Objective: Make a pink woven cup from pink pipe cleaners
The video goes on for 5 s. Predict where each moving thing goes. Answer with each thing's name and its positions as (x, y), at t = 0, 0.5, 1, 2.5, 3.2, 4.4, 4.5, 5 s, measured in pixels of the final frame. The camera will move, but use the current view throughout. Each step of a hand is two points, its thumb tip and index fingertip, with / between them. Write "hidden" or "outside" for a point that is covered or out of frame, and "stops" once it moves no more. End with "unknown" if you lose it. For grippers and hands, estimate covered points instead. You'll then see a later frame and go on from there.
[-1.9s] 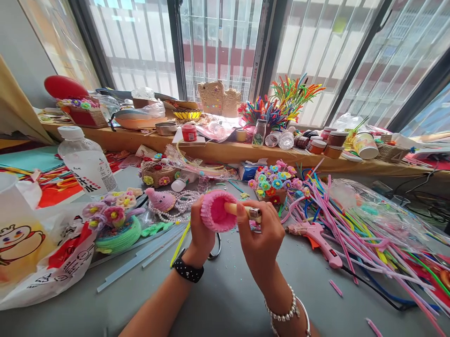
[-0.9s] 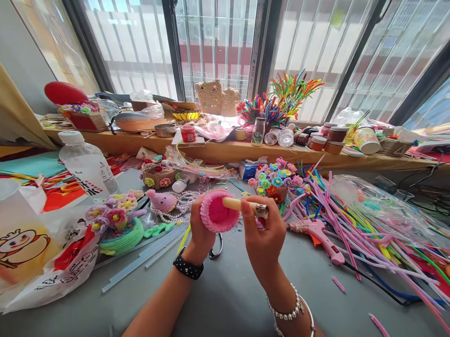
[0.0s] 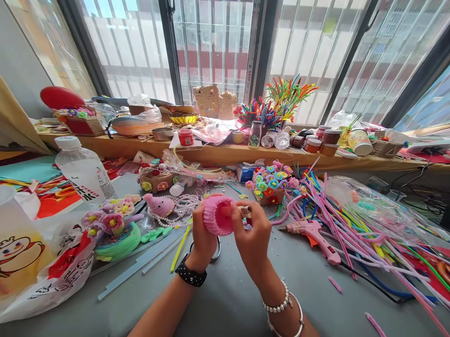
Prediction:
pale yellow lighter: (239, 212) (234, 216) (241, 213) (240, 211) (243, 210) (233, 219) (232, 217) (241, 215)
left hand: (207, 202)/(220, 198) (212, 203)/(224, 197) (212, 198)/(220, 202) (217, 201)/(222, 207) (214, 201)/(221, 206) (215, 202)/(226, 202) (216, 203)/(227, 202) (214, 201)/(229, 199)
right hand: (236, 207)/(234, 209) (228, 210)/(225, 209) (235, 211)/(231, 210) (236, 206)/(233, 212) (243, 204)/(241, 208) (223, 215)/(221, 216) (223, 214)/(221, 216) (230, 212)/(228, 215)

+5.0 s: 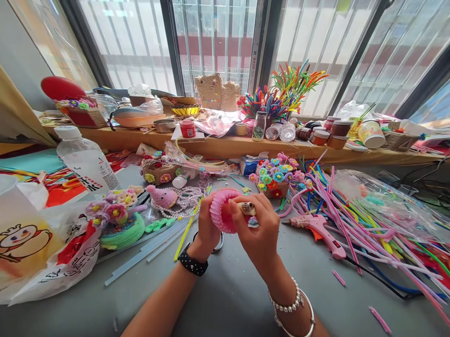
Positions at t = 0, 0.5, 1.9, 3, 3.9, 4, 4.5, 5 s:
pale yellow lighter: (244, 207) (240, 207) (251, 206) (252, 213) (243, 206) (240, 207) (239, 209) (243, 204)
left hand: (216, 193)/(231, 191) (215, 197)/(217, 195) (216, 187)/(238, 181) (219, 195)/(238, 188) (217, 193)/(232, 192) (218, 194)/(231, 193) (217, 193)/(221, 200) (218, 193)/(222, 200)
right hand: (233, 204)/(230, 207) (240, 202)/(238, 205) (243, 200)/(246, 200) (246, 205)/(250, 208) (238, 203)/(238, 205) (235, 205)/(235, 206) (229, 208)/(232, 210) (236, 202)/(238, 203)

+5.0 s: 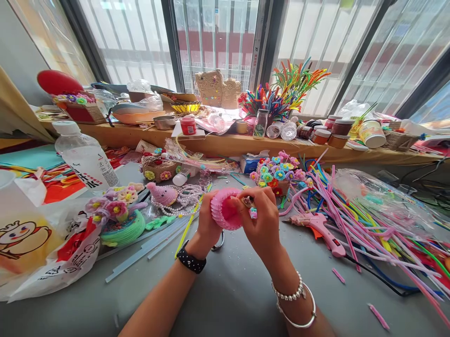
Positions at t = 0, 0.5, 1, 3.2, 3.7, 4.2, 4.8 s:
left hand: (219, 190)/(223, 197) (221, 193)/(234, 192) (218, 190)/(232, 192) (215, 191)/(227, 193) (217, 191)/(230, 192) (216, 192)/(229, 192) (215, 191)/(223, 192)
right hand: (238, 199)/(239, 201) (244, 198)/(245, 200) (237, 203)/(240, 207) (233, 203)/(236, 207) (236, 200)/(240, 203) (236, 201)/(239, 205) (248, 199)/(250, 201)

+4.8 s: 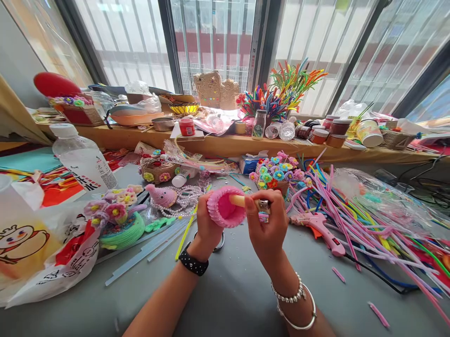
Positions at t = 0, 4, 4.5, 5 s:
pink woven pipe-cleaner cup: (226, 207) (242, 219) (241, 220) (236, 211)
left hand: (214, 193)/(223, 194) (266, 239)/(240, 201) (264, 240)/(236, 202) (260, 230)/(225, 188)
right hand: (247, 200)/(250, 202) (241, 194)/(231, 194) unknown

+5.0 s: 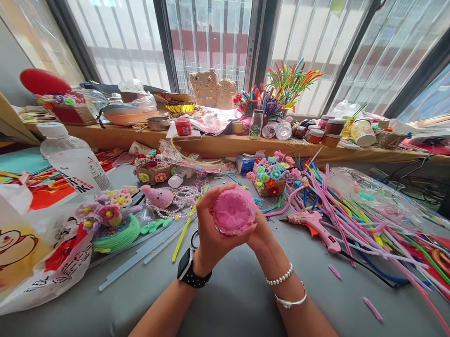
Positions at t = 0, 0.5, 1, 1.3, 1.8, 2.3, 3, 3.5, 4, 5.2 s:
pink woven pipe-cleaner cup: (233, 212) (220, 198) (222, 205) (222, 207) (223, 207) (223, 207) (217, 209) (217, 214) hidden (256, 239)
pale yellow lighter: hidden (263, 196) (240, 209) (235, 214) (236, 210) (239, 212) (244, 205) (221, 222) (283, 194) (286, 254)
left hand: (257, 230)/(222, 188) (205, 184)/(216, 184) (212, 188)/(222, 192) (215, 192)/(218, 197) (215, 191)/(230, 191) (212, 191)/(222, 193) (210, 194)/(208, 201) (206, 192)/(214, 205) unknown
right hand: (239, 194)/(235, 198) (272, 188)/(272, 194) (235, 211)/(235, 215) (227, 215)/(228, 218) (225, 208)/(227, 211) (227, 209)/(229, 211) (251, 201)/(249, 204) (216, 226)/(220, 229) (287, 193)/(288, 194) (267, 227)/(270, 240)

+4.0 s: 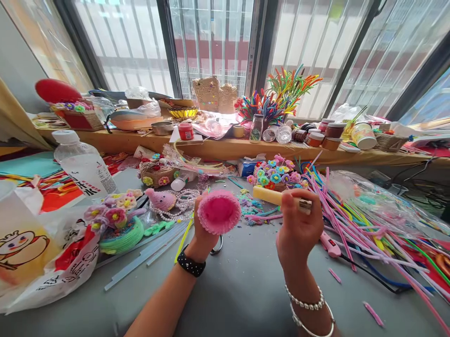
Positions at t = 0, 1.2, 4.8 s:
pale yellow lighter: (280, 198) (285, 255) (285, 255)
right hand: (285, 197)/(286, 199) (267, 231)/(270, 243) unknown

